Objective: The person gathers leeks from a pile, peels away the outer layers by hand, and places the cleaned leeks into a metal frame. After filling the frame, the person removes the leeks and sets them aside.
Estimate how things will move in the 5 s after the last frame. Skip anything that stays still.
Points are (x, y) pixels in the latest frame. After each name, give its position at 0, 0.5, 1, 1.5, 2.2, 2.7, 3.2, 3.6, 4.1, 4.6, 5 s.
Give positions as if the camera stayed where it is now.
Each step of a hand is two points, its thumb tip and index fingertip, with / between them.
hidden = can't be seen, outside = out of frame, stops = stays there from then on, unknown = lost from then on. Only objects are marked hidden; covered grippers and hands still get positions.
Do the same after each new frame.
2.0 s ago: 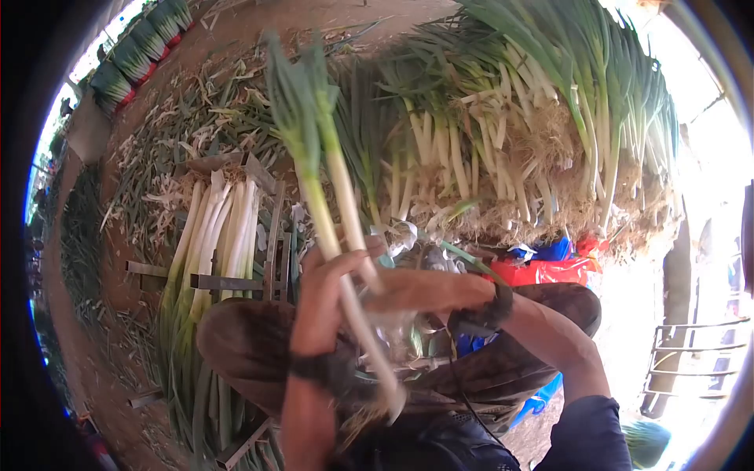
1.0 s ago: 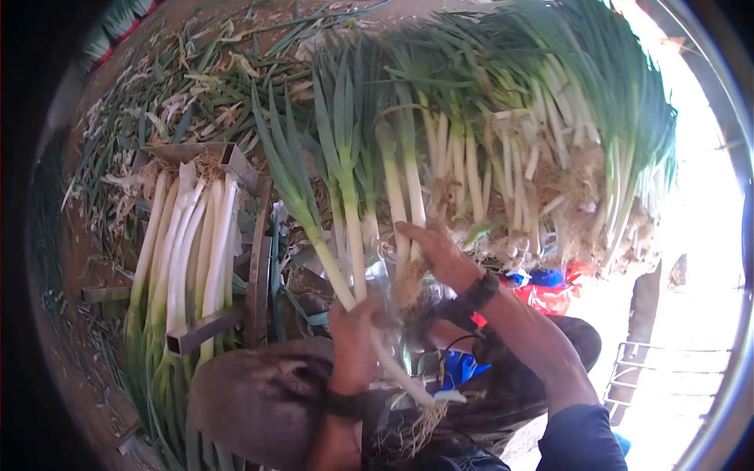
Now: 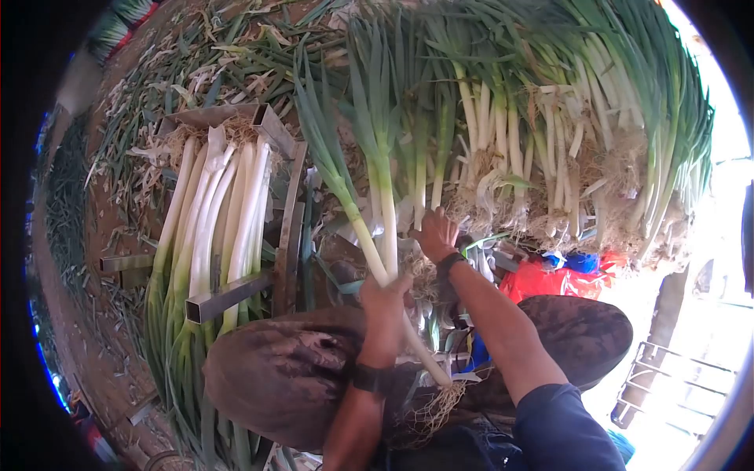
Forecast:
bunch of leeks: (370, 212) (374, 216) (402, 210) (416, 202) (433, 199) (461, 230) (419, 303) (438, 348) outside (625, 459) (563, 402)
left hand: (409, 274)/(403, 273) (411, 273)/(405, 276) (430, 280)/(428, 273) (450, 275)/(443, 268) (452, 279)/(449, 282) (469, 299)/(463, 301) (438, 367)/(441, 355) (456, 422)/(458, 407) outside outside (572, 421)/(585, 375)
right hand: (411, 226)/(426, 217) (537, 185)/(526, 175) (437, 308)/(434, 296) (564, 119)/(565, 108) (649, 194)/(651, 193) (690, 205)/(678, 206) (465, 381)/(451, 375) (435, 363)/(401, 366) outside/(436, 448) (644, 434)/(689, 393) unknown

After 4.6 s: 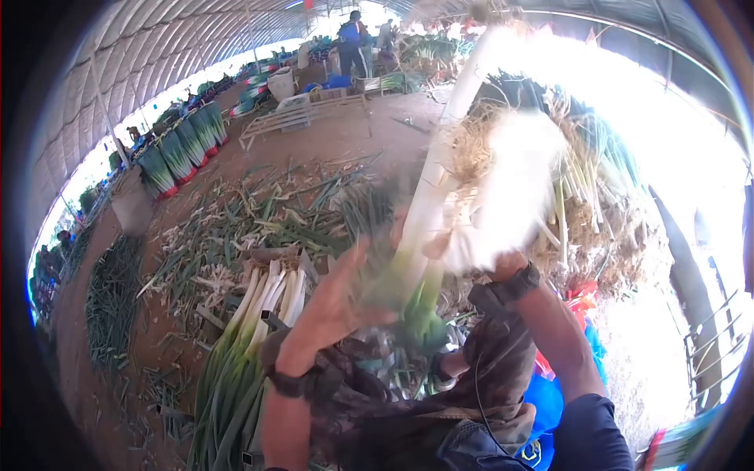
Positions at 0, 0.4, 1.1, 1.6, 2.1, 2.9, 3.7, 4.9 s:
bunch of leeks: (426, 265) (410, 282) (393, 307) (414, 297) (437, 300) (378, 251) (136, 349) (229, 327)
left hand: (406, 322)/(395, 257) (430, 296)/(423, 275) (408, 330)/(408, 303) (414, 311)/(418, 301) (436, 343)/(446, 323) (391, 224)/(346, 195) (131, 369)/(124, 342) (220, 339)/(217, 338)
right hand: (421, 250)/(405, 221) (411, 245)/(417, 201) (461, 235)/(462, 223) (410, 254)/(397, 240) (445, 240)/(419, 219) (346, 177)/(331, 149) (337, 249)/(337, 241) (256, 313)/(243, 298)

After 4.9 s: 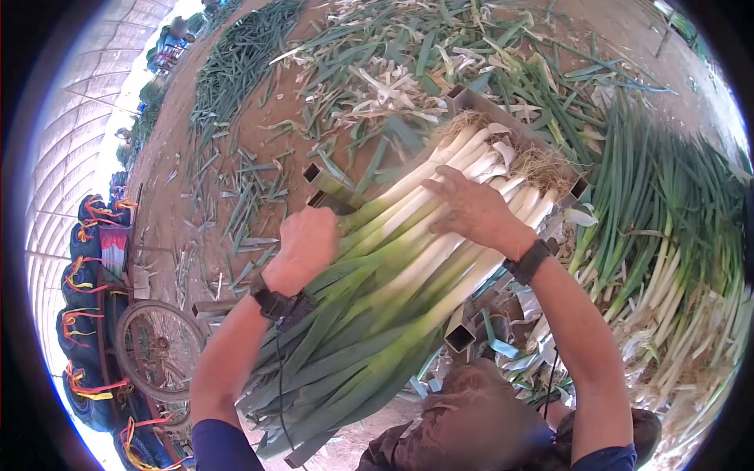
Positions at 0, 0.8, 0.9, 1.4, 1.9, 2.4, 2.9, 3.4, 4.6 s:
bunch of leeks: hidden hidden hidden hidden hidden hidden (669, 265) (669, 265) (663, 314)
left hand: (343, 237)/(337, 227) (336, 249)/(326, 236) (337, 246)/(324, 238) (330, 247)/(318, 235) (350, 256)/(337, 223) (387, 303)/(372, 246) (362, 323)/(369, 266) outside/(388, 454) (586, 397)/(586, 389)
right hand: (435, 227)/(427, 182) (434, 220)/(427, 180) (431, 205)/(429, 174) (443, 225)/(445, 181) (429, 212)/(429, 170) (450, 231)/(452, 185) (569, 329)/(573, 316) (667, 352)/(667, 349) (614, 373)/(625, 378)

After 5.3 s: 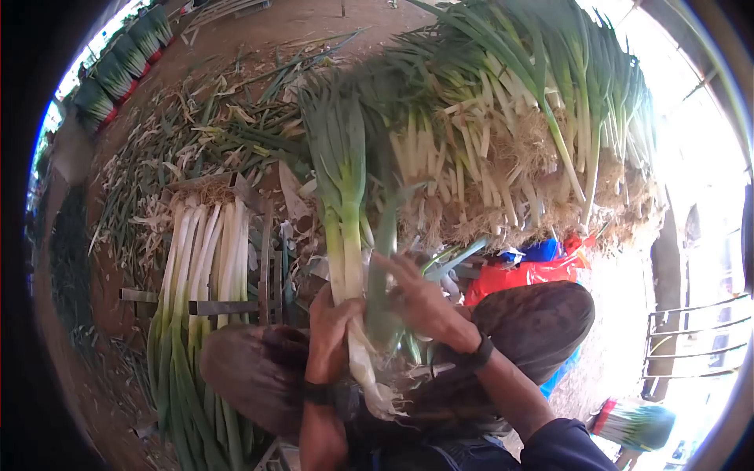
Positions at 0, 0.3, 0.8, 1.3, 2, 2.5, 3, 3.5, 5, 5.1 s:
bunch of leeks: (344, 230) (331, 254) (331, 235) (326, 230) (347, 253) (355, 314) (396, 328) (399, 300) (368, 302) (371, 291)
left hand: (363, 301)/(359, 281) (361, 295)/(351, 283) (375, 295)/(383, 293) (386, 295)/(383, 291) (380, 326)/(389, 317) (374, 430)/(388, 406) (383, 458)/(347, 395) (434, 355)/(425, 315) (401, 377)/(402, 331) (403, 356)/(402, 313)
right hand: (386, 300)/(374, 262) (396, 325)/(392, 320) (394, 217)/(396, 209) (395, 185)/(405, 182) (389, 308)/(390, 302) (366, 377)/(317, 379) outside/(390, 459) (562, 265)/(717, 141) (379, 344)/(345, 265) (363, 352)/(334, 285)

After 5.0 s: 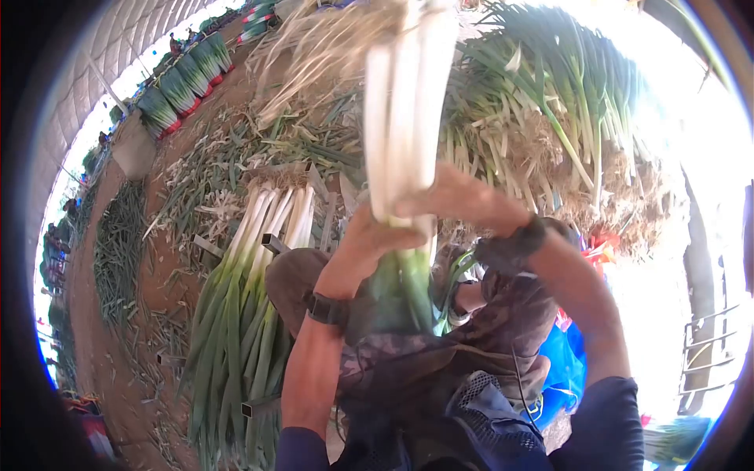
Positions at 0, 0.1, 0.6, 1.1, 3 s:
bunch of leeks: (404, 224) (408, 215) (441, 174) (449, 185) hidden
left hand: (419, 234)/(421, 206) (420, 213)/(421, 193) (424, 153)/(413, 142) (458, 172)/(458, 169) unknown
right hand: (403, 181)/(389, 149) (394, 172)/(383, 157) (459, 64)/(443, 75) (454, 91)/(426, 74) (294, 166)/(294, 151)

